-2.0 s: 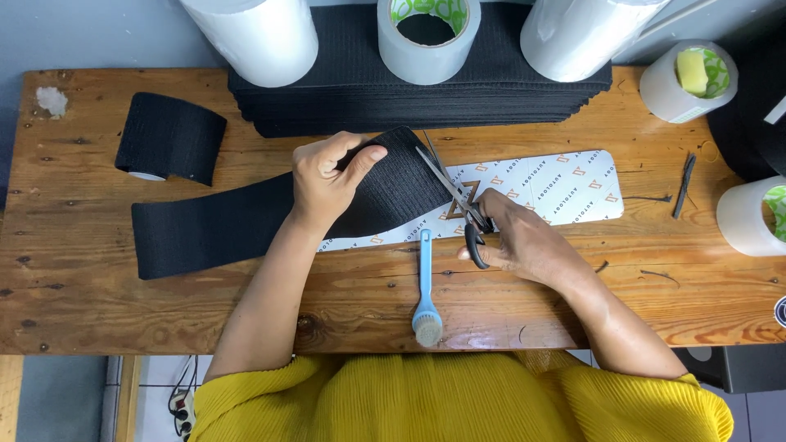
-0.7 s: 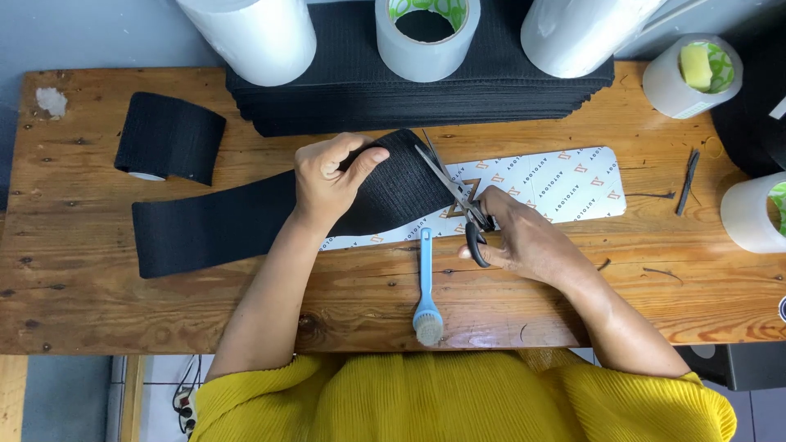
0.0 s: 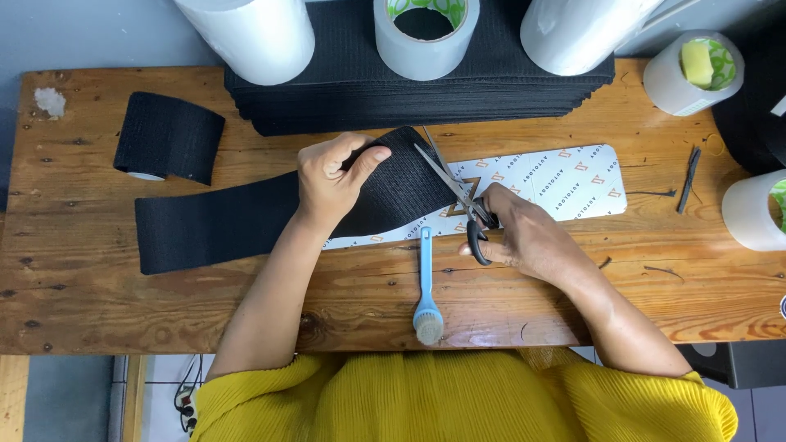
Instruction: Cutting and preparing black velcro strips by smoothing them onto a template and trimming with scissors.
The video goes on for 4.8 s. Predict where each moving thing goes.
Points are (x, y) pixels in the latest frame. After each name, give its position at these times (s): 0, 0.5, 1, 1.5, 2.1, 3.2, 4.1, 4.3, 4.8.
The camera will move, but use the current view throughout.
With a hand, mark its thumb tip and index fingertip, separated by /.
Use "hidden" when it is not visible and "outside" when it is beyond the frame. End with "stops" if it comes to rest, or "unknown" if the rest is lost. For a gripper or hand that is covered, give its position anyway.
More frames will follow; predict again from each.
left hand: (386, 145)/(379, 148) (386, 142)/(378, 147) (388, 146)/(380, 149) (389, 145)/(382, 152) (387, 144)/(381, 153) (390, 149)/(382, 154) (397, 154)/(386, 157) stops

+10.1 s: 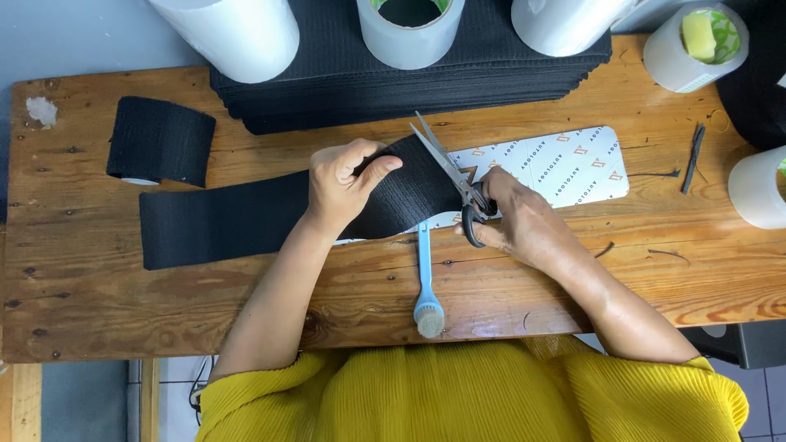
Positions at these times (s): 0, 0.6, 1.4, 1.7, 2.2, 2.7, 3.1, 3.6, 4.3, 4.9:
long black velcro strip: (295, 206) (296, 206) (289, 212) (286, 211) (286, 212) (292, 210) (300, 207) (300, 203) (427, 152) (432, 139)
black-handled scissors: (465, 187) (465, 187) (649, 100) (678, 124) (645, 145) stops
left hand: (397, 155)/(387, 156) (401, 157)/(390, 159) (402, 152)/(388, 163) (407, 156)/(397, 153) (410, 157)/(402, 151) (420, 165)/(420, 154) (417, 173)/(412, 147) (417, 169)/(419, 145) (335, 187)/(331, 163) (286, 148)/(278, 145)
right hand: (463, 229)/(479, 201) (461, 227)/(479, 203) (666, 140)/(683, 117) (687, 145)/(711, 131) (703, 92)/(706, 89) (454, 179)/(454, 155) (471, 165)/(458, 161) (482, 158)/(465, 143) (605, 89)/(596, 96) (599, 117)/(611, 104)

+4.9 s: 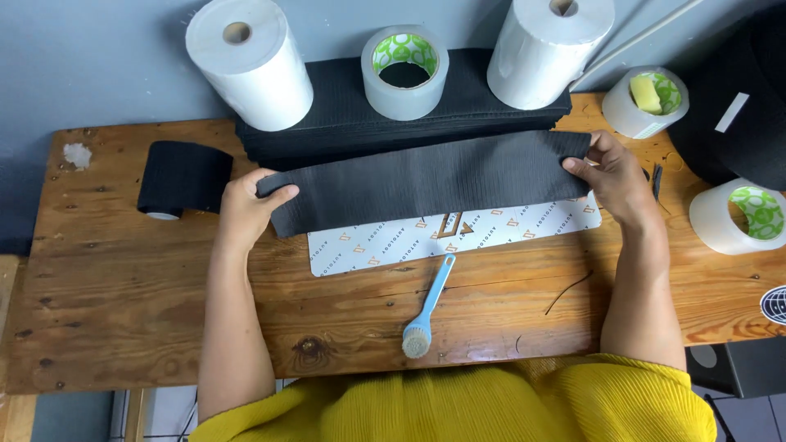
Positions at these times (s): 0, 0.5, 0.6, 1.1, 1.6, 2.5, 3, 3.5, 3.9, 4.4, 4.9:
long black velcro strip: (424, 180) (416, 184) (416, 180) (422, 181) (428, 188) (420, 168) (424, 163) (416, 168) (422, 163) (422, 146) (423, 144)
light blue brush: (427, 309) (427, 309) (427, 309) (427, 309) (427, 309) (427, 309) (427, 309) (427, 309) (427, 309) (406, 300) (395, 329)
left hand: (297, 188)/(289, 186) (278, 188)/(280, 167) (276, 185)/(280, 173) (266, 207)/(290, 179) (292, 200)/(275, 151) (260, 170)/(270, 154) (282, 184)/(270, 164) (274, 183)/(270, 174) (256, 175)/(251, 167) stops
right hand: (566, 162)/(576, 151) (571, 160)/(567, 154) (577, 157)/(571, 153) (585, 141)/(578, 120) (564, 174)/(559, 164) (585, 158)/(574, 148) (597, 135)/(581, 146) (564, 162)/(557, 138) (485, 222)/(469, 209) (434, 280)/(436, 270) (438, 251)/(445, 196)

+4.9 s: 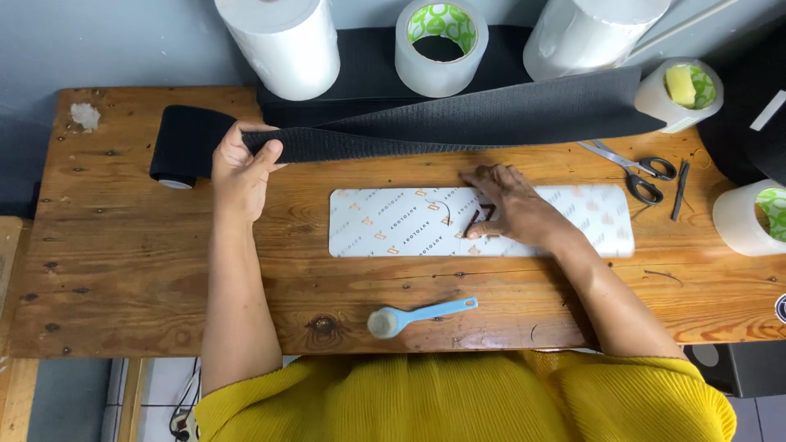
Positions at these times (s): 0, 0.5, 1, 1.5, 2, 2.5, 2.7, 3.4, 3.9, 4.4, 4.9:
long black velcro strip: (452, 123) (453, 109) (455, 106) (462, 104) (459, 157) (448, 157) (444, 169) (444, 187) (444, 181) (449, 185) (443, 184)
white printed template board: (479, 221) (524, 220) (475, 228) (440, 210) stops
left hand: (277, 141)/(272, 133) (264, 136)/(257, 130) (262, 136)/(254, 130) (259, 135)/(253, 129) (299, 156)/(295, 147) (294, 159)/(290, 148) (299, 168)/(296, 155) (317, 194)/(319, 190) (313, 189)/(314, 179) (350, 204)/(341, 181) (343, 195)/(350, 172)
right hand: (459, 234)/(467, 179) (491, 236)/(480, 225) (480, 226)/(461, 219) (447, 216)/(444, 178) (557, 196)/(559, 199) (585, 185)/(596, 132) (579, 180)/(592, 154) (572, 180)/(568, 175) (567, 175)/(565, 172) (562, 194)/(549, 161) (508, 216)/(516, 159)

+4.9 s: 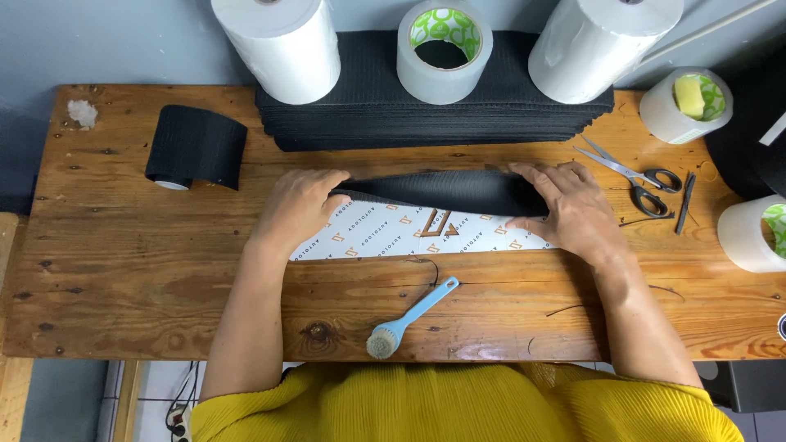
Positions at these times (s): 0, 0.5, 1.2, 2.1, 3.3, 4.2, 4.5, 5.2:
long black velcro strip: (442, 190) (442, 192) (442, 190) (443, 190) (433, 187) (438, 167) (439, 166) (442, 161)
left hand: (341, 200)/(348, 176) (350, 201)/(349, 189) (352, 195)/(345, 192) (348, 200)/(346, 185) (303, 162)/(296, 160) (283, 136)/(277, 140) (272, 131)/(278, 143) (279, 133)/(289, 138)
right hand: (508, 225)/(518, 167) (517, 192)/(526, 184) (524, 183)/(533, 180) (516, 208)/(525, 168) (578, 161)/(574, 161) (603, 148)/(603, 172) (610, 144)/(608, 171) (614, 144)/(605, 155)

